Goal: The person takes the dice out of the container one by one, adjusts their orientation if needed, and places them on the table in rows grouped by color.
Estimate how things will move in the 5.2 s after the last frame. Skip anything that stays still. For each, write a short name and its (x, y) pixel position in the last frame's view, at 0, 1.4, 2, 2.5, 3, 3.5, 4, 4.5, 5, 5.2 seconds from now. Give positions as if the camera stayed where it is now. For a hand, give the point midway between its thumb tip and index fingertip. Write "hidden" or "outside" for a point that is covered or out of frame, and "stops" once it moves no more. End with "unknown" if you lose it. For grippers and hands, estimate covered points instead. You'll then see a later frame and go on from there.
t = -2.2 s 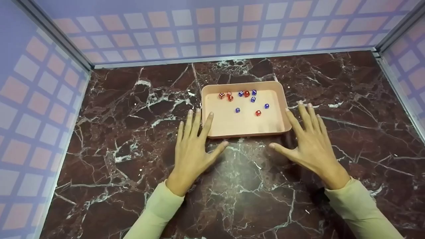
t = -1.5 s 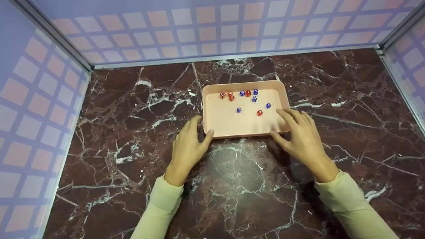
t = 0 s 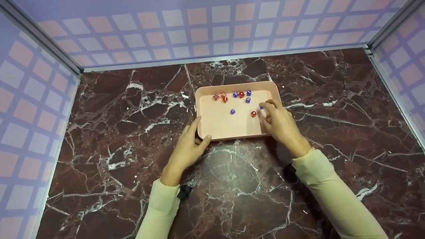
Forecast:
blue die: (262, 107) (261, 110) (264, 112) (257, 113) (232, 141) (218, 155) (213, 156) stops
right hand: (258, 107) (260, 110) (262, 112) (252, 112) (228, 139) (214, 155) (209, 154) (210, 157) (210, 153) (212, 149)

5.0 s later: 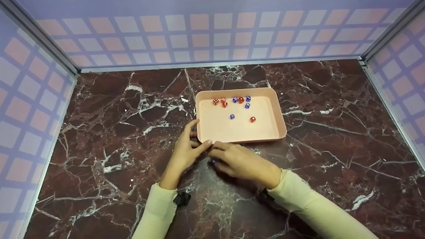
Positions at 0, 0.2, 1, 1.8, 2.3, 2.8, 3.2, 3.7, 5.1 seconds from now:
blue die: (248, 99) (248, 99) (248, 99) (248, 99) (248, 99) (248, 99) hidden hidden (257, 109)
right hand: (210, 158) (212, 153) (222, 138) (236, 122) (243, 114) (251, 103) (248, 101) (247, 98) (254, 111)

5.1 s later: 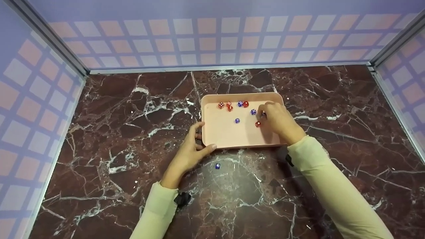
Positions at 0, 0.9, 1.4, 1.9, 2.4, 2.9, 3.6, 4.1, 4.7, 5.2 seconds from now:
blue die: (263, 114) (265, 118) (257, 122) (240, 150) (232, 162) (229, 166) stops
right hand: (260, 115) (260, 117) (252, 120) (236, 147) (228, 159) (225, 163) (226, 163) (236, 164) (245, 137) (238, 124)

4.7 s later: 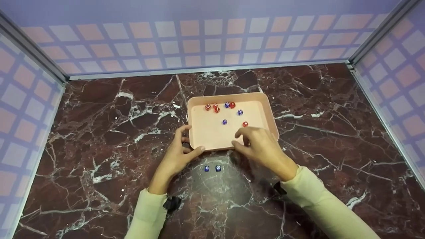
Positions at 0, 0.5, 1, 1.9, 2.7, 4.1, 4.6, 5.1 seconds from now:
blue die: (224, 122) (224, 122) hidden hidden (236, 146) hidden hidden hidden
right hand: (233, 138) (225, 125) (220, 120) (233, 134) (230, 146) (229, 163) stops

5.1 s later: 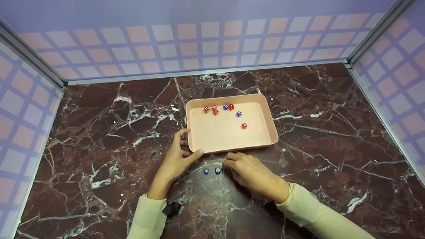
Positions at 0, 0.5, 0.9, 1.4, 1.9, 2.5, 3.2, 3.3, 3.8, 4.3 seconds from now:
blue die: (238, 114) (238, 114) (238, 114) (238, 116) (237, 118) (239, 128) (240, 133) (239, 132) (242, 140) (246, 155)
right hand: (229, 167) (226, 167) (227, 140) (236, 118) (234, 116) (236, 127) (236, 132) (235, 131) (236, 137) (242, 154)

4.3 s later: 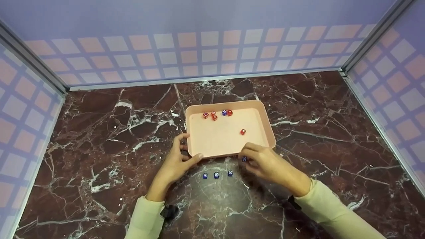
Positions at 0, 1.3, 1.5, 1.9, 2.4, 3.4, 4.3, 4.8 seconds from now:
blue die: (244, 159) (241, 171) stops
blue die: (224, 113) (224, 113) (224, 113) (224, 113) (224, 113) (224, 113) (226, 121) (233, 129)
right hand: (240, 158) (230, 168) (224, 160) (220, 139) (220, 126) (219, 114) (223, 119) (230, 129)

